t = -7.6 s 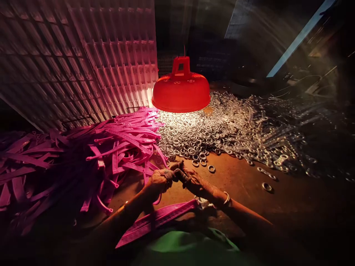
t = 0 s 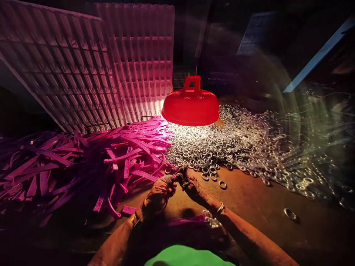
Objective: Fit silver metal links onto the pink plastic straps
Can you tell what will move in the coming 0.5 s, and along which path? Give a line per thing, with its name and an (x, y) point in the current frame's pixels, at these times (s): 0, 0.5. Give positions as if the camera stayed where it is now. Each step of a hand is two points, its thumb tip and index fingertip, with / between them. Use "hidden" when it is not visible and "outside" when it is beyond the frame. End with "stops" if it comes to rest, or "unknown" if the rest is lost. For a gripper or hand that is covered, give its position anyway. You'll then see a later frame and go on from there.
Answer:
left hand: (179, 179)/(180, 177) (179, 179)/(177, 187)
right hand: (180, 177)/(174, 170) (179, 174)/(176, 177)

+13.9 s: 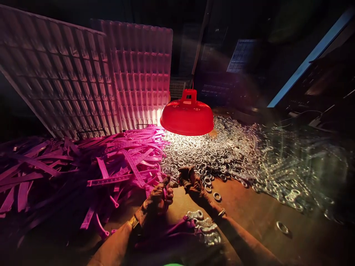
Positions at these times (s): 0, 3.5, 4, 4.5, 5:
pink plastic strap: hidden (169, 182) (171, 185) (173, 188) (162, 236)
silver metal link: hidden (186, 167) (184, 175) (181, 183) (187, 223)
left hand: (168, 183)/(173, 187) (170, 178)/(172, 179) unknown
right hand: (181, 177)/(180, 171) (186, 166)/(186, 168) unknown

